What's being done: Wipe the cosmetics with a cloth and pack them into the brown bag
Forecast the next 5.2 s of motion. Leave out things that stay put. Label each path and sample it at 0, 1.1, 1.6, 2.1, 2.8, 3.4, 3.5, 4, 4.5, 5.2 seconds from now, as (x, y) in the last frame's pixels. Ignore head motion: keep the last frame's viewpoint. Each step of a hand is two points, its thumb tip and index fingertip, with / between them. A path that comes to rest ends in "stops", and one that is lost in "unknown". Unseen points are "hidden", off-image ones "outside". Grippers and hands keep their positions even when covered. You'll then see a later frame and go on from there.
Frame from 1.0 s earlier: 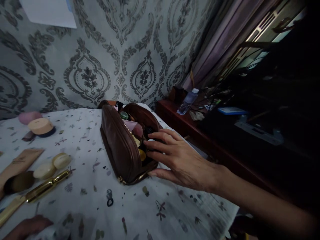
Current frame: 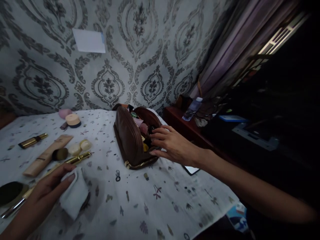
white cloth: (75, 193) (69, 196) (34, 174) (61, 219) (68, 201) (69, 195) (69, 199) (71, 191) (57, 186) (72, 197)
amber jar with gold lid: (87, 199) (87, 199) (87, 199) (89, 193) (92, 186) (90, 181) (91, 182) (96, 177) (85, 187) (83, 199)
left hand: (77, 172)/(75, 171) (73, 175)/(75, 173) (33, 161)/(35, 161) (70, 196)/(79, 190) (67, 183)/(80, 180) (69, 180)/(81, 172) (69, 182)/(82, 175) (63, 192)/(71, 201) (61, 186)/(70, 181) (63, 201)/(80, 198)

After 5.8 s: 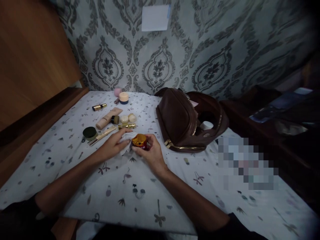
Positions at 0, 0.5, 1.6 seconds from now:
white cloth: (125, 145) (132, 145) (128, 137)
left hand: (130, 140)/(132, 133) (130, 143)/(135, 143) (132, 138)/(136, 131)

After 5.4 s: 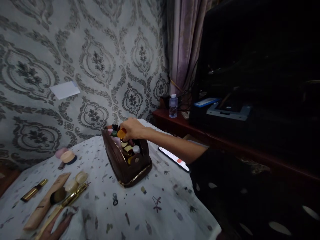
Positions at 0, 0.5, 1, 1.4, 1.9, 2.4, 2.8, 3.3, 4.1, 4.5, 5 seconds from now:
white cloth: hidden hidden hidden (54, 153) (58, 177) (66, 225) (65, 227) outside (67, 236) (66, 233) (66, 236)
amber jar with gold lid: (122, 135) (124, 138) (127, 141) stops
peach and navy jar: (69, 157) (69, 157) (69, 157) (69, 157) (78, 174) (93, 202) (93, 201) (88, 216) (89, 211) (94, 210) (94, 217)
right hand: (125, 140)/(125, 132) (125, 142)/(124, 137) (120, 133)/(119, 137) (77, 224)/(71, 231) (86, 211)/(81, 212) (76, 202)/(80, 211) (71, 227)/(77, 205) outside/(65, 222) (70, 226)/(81, 205) (78, 210)/(85, 211) (75, 227)/(79, 218)

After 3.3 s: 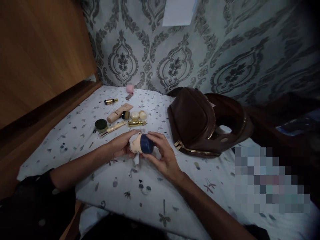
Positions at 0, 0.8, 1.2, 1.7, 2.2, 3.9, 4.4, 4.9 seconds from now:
white cloth: (134, 147) (138, 144) (141, 142) (140, 144) (144, 148) hidden hidden hidden
peach and navy jar: (142, 143) (147, 141) (149, 144) (148, 147) (153, 147) (177, 140) (224, 84) (204, 91)
right hand: (143, 154)/(145, 135) (151, 141)/(153, 134) (158, 136)/(152, 139) (152, 144)/(152, 141) (162, 137)/(154, 137) (209, 154)/(209, 119) (246, 80)/(260, 65) (220, 92)/(227, 79)

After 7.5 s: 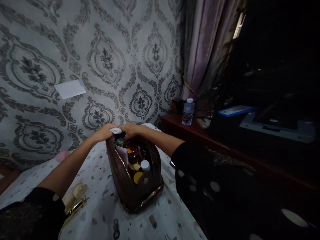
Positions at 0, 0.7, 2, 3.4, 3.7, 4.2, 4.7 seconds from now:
white cloth: (115, 131) (115, 130) (116, 130) outside outside outside (41, 202)
left hand: (113, 134)/(116, 135) (114, 133)/(119, 132) (115, 133)/(119, 133) outside/(74, 235) outside outside (44, 198)/(49, 195)
right hand: (125, 141)/(122, 134) (124, 143)/(121, 135) (127, 144)/(123, 136) (97, 159)/(93, 159) outside outside outside

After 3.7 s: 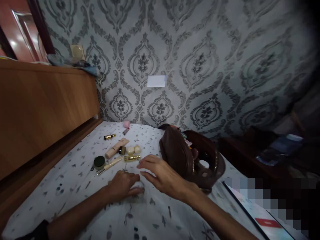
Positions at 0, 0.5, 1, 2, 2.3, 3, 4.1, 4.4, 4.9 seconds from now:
white cloth: (134, 175) (133, 181) (126, 142) hidden hidden (129, 181) (142, 190) (130, 181) (129, 181)
pink lip gloss tube: (126, 131) (126, 131) (126, 131) (131, 128) (148, 152) (142, 182) (149, 187) (141, 185) (140, 184)
left hand: (141, 189)/(138, 183) (135, 179)/(137, 179) (129, 142)/(129, 142) (131, 131)/(130, 130) (141, 153)/(145, 149) (135, 169)/(135, 165) (138, 186)/(147, 185) (127, 181)/(136, 178) (126, 182)/(133, 178)
right hand: (142, 172)/(137, 173) (137, 172)/(133, 173) (139, 176)/(134, 175) (138, 178)/(134, 174) (147, 166)/(147, 158) (142, 186)/(142, 178) (145, 191)/(144, 167) (142, 190)/(142, 172) (141, 188)/(141, 186)

